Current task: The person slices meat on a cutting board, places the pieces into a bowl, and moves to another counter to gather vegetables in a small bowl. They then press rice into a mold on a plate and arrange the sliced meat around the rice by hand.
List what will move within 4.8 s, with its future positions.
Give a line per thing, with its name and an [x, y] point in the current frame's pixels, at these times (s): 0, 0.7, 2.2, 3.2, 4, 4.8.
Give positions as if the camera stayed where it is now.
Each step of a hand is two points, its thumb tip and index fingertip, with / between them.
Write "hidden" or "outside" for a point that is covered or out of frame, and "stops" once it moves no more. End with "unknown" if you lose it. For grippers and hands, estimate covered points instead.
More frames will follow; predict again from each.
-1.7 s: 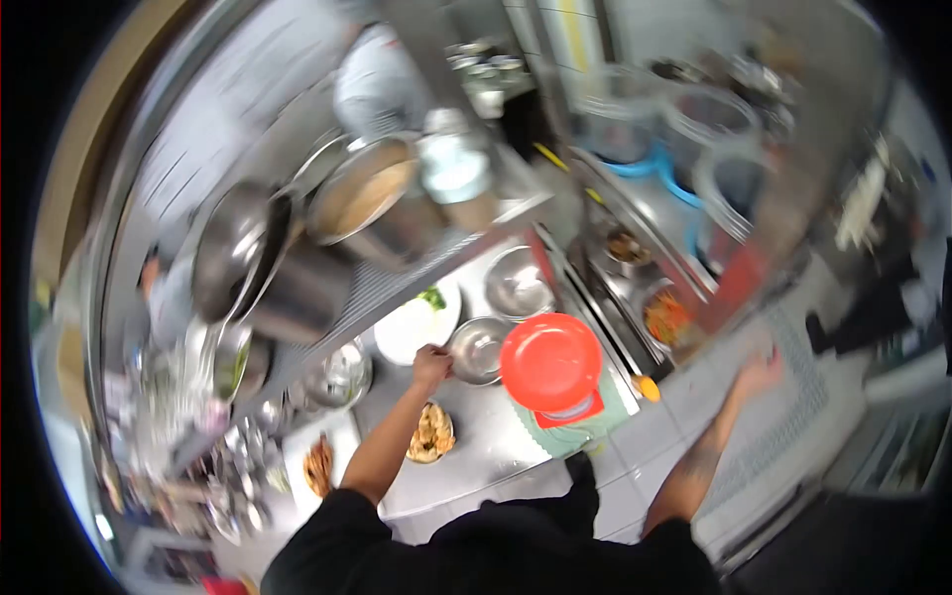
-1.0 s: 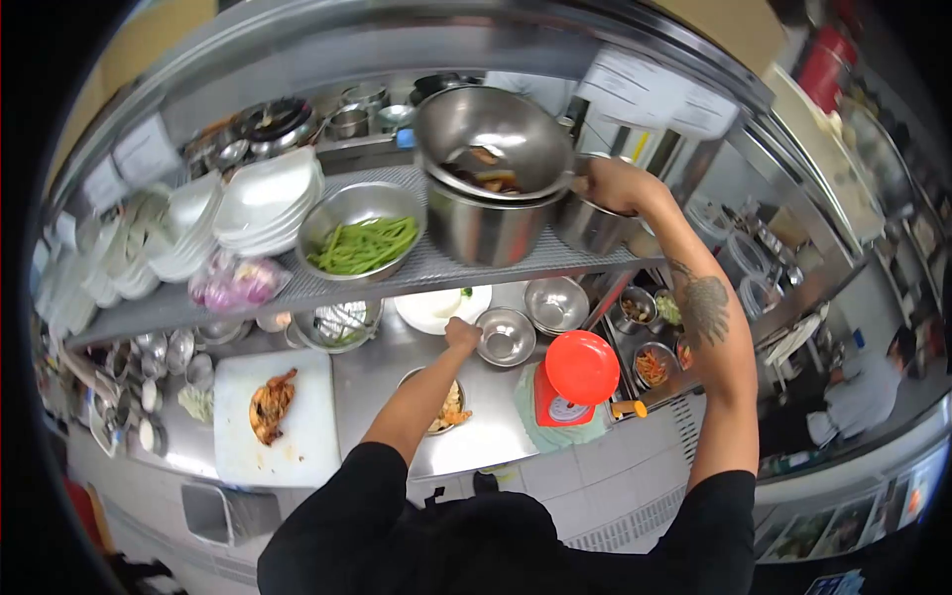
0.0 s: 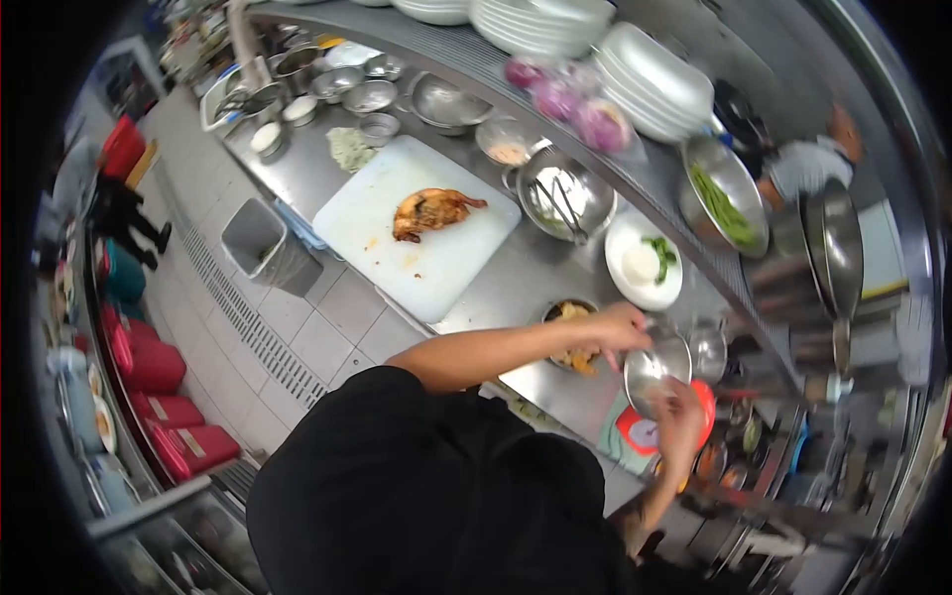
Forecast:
small steel bowl for vegetables: hidden [655, 343] [655, 343] [664, 342] [697, 526] [699, 517]
small empty steel bowl: [656, 372] hidden [702, 283] stops
left hand: [645, 344]/[634, 343] [506, 325]/[507, 331] [593, 312]/[591, 308] [654, 325]/[647, 322] [685, 532]/[684, 534] [692, 518]/[689, 519]
right hand: [658, 389]/[668, 377] [697, 283]/[696, 282] [552, 472]/[551, 470] [731, 462]/[732, 456] [726, 515]/[724, 511] [732, 477]/[730, 476]

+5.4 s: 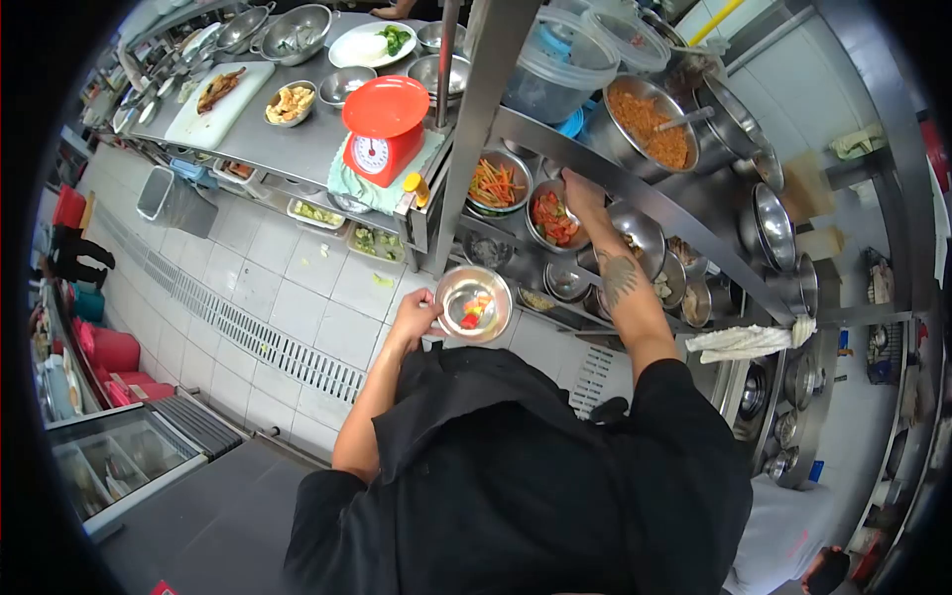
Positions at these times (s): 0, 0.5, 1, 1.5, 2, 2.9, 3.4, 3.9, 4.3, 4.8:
small steel bowl for vegetables: [473, 303] [466, 306] [503, 273] [509, 263] [507, 262] [462, 287] [454, 285] [500, 245] [526, 224] [536, 203]
steel bowl of chopped tomatoes: [559, 216] [507, 174] [500, 176] [500, 176] [500, 176] [535, 186] [565, 216] stops
left hand: [442, 303]/[434, 304] [433, 306]/[425, 306] [471, 270]/[464, 268] [482, 257]/[473, 256] [482, 256]/[471, 256] [430, 290]/[423, 288] [420, 284]/[412, 282] [476, 243]/[464, 244] [498, 221]/[485, 223] [511, 204]/[497, 208]
right hand: [564, 181]/[567, 165] [563, 174]/[568, 169] [552, 218]/[556, 209] [529, 237]/[532, 230] [532, 230]/[532, 226] [534, 164]/[548, 157] [552, 160]/[566, 156] [572, 158]/[582, 154] [577, 155]/[583, 150] [549, 136]/[555, 132]

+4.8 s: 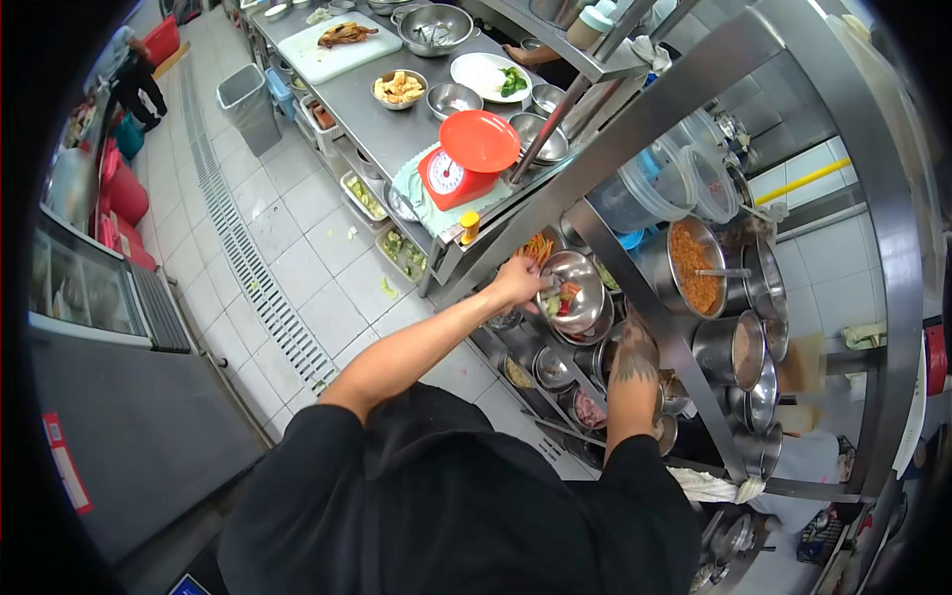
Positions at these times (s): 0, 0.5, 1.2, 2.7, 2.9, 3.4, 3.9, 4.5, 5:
small steel bowl for vegetables: [570, 292] [382, 345] [439, 181] [421, 390] [436, 413] [427, 393] [461, 371] [433, 396] [432, 379]
left hand: [546, 282]/[532, 280] [359, 347]/[350, 344] [406, 178]/[397, 175] [401, 400]/[397, 401] [418, 421]/[415, 421] [413, 399]/[410, 399] [449, 373]/[444, 374] [410, 392]/[406, 390] [399, 361]/[395, 361]
right hand: [605, 239]/[611, 236] [580, 208]/[587, 208] [589, 213]/[596, 215] [484, 382]/[485, 380] [501, 346]/[504, 343] [496, 326]/[502, 319] [506, 319]/[509, 316] [518, 394]/[518, 385] [806, 309]/[805, 318]

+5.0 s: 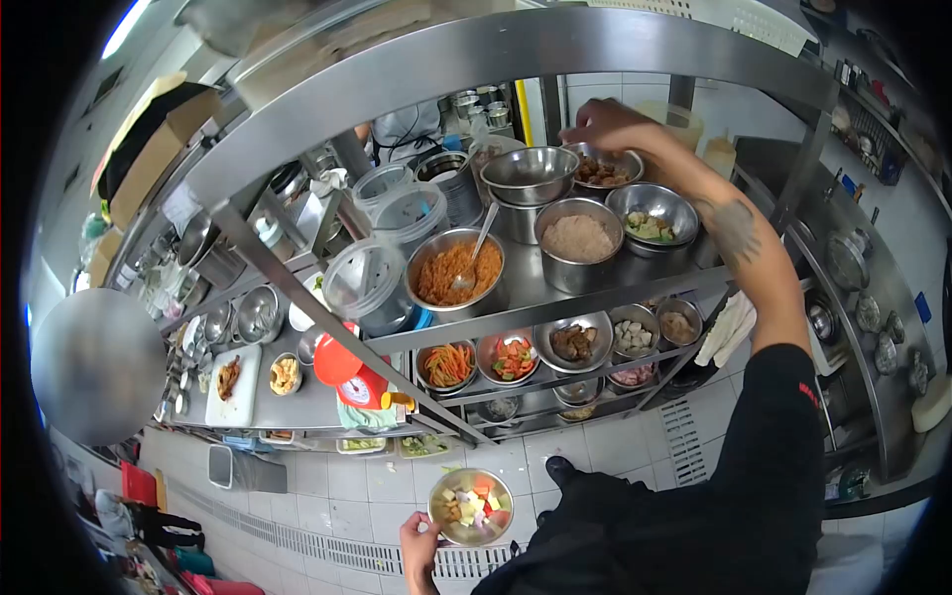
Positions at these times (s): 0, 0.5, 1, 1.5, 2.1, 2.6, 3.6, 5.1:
small steel bowl for vegetables: [470, 507] [468, 451] [458, 434] [387, 459] [287, 495] [225, 451] [189, 395] [172, 368]
left hand: [440, 520]/[436, 523] [437, 474]/[430, 476] [432, 451]/[428, 459] [374, 462]/[368, 470] [287, 508]/[284, 513] [224, 472]/[227, 474] [200, 391]/[201, 386] [102, 337]/[99, 330]
right hand: [570, 132]/[585, 133] [570, 135]/[571, 139] [519, 188]/[514, 189] [550, 121]/[552, 114] [283, 452]/[286, 447] [241, 431]/[245, 425] [201, 397]/[200, 398] [194, 412]/[193, 407]

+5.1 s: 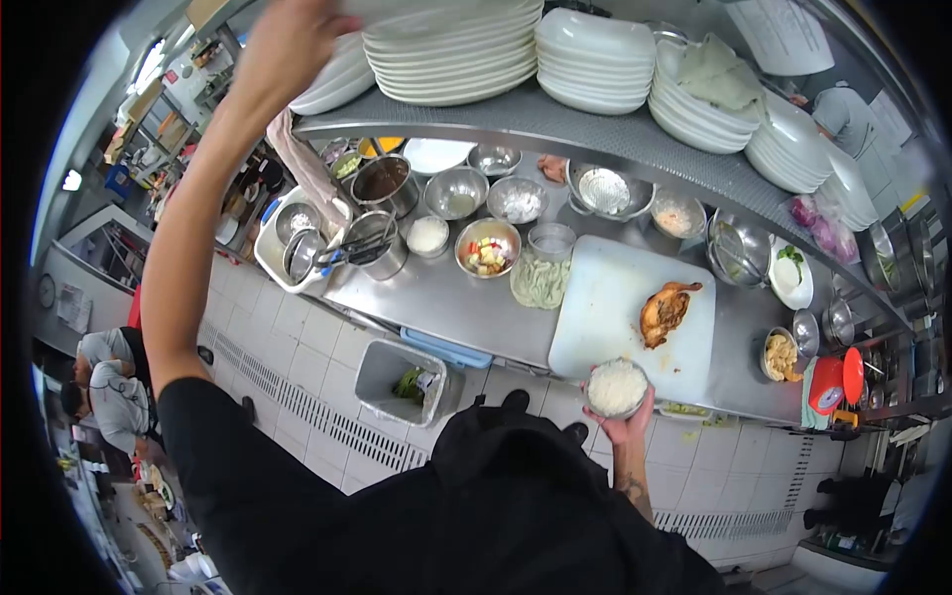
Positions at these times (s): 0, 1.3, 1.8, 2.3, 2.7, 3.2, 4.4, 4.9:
small steel rice mold bowl: [616, 388] [483, 314] [476, 311] [468, 310] [586, 318] stops
small steel outer bowl: hidden hidden [395, 312] [462, 303] [587, 319] stops
small round metal sieve: [552, 241] [552, 241] [552, 241] [552, 241] [552, 241] [551, 242] [793, 435] [661, 326]
left hand: [344, 18]/outside [484, 330]/[471, 288] [392, 305]/[391, 297] [436, 277]/[472, 283] [526, 204]/[522, 208] [454, 173]/[454, 170] [803, 336]/[806, 336] [559, 331]/[558, 330]
right hand: [647, 375]/[621, 356] [478, 313]/[494, 276] [469, 322]/[472, 289] [474, 297]/[491, 269] [606, 323]/[613, 332] [560, 256]/[560, 250] [783, 454]/[791, 446] [691, 346]/[685, 341]

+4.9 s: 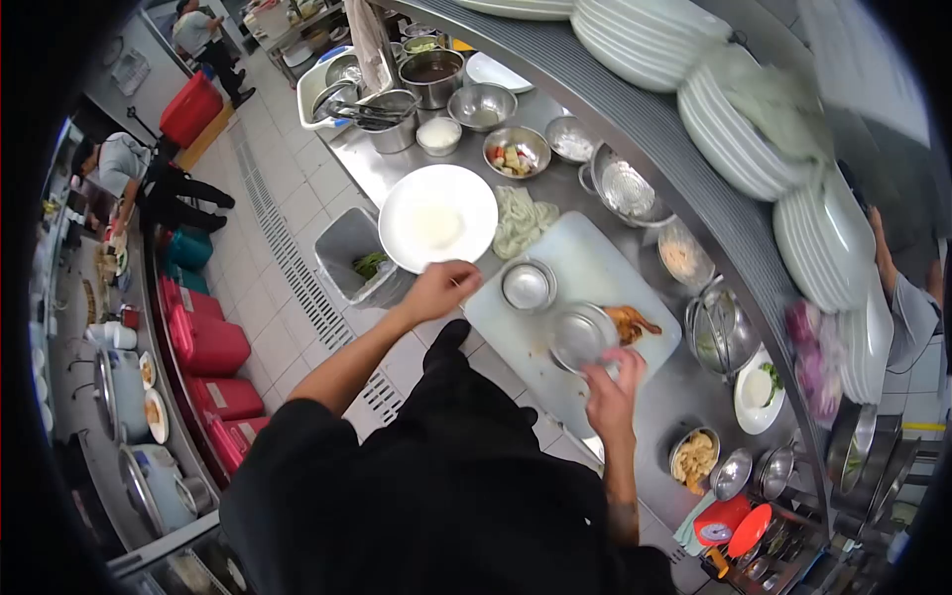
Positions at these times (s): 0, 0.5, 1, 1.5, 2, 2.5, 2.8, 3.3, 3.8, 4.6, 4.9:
small round metal sieve: [582, 336] [526, 218] [526, 218] hidden hidden hidden hidden hidden hidden hidden hidden
steel mixing bowl: [482, 106] [482, 101] [409, 113] [540, 322] [658, 576] outside outside outside hidden hidden hidden
steel bowl with white flour: [573, 138] [573, 138] [587, 216] [603, 361] outside hidden hidden hidden hidden hidden hidden
left hand: [478, 275]/[479, 274] [464, 110]/[463, 119] [378, 134]/[374, 140] [489, 278]/[476, 274] [661, 553]/[660, 552] [687, 590]/[686, 586] outside outside outside outside [383, 585]/[389, 588]
right hand: [595, 376]/[590, 366] [535, 164]/[537, 173] [580, 140]/[577, 145] [623, 407]/[616, 409] outside outside outside outside outside [603, 588]/[603, 591] [517, 509]/[518, 515]

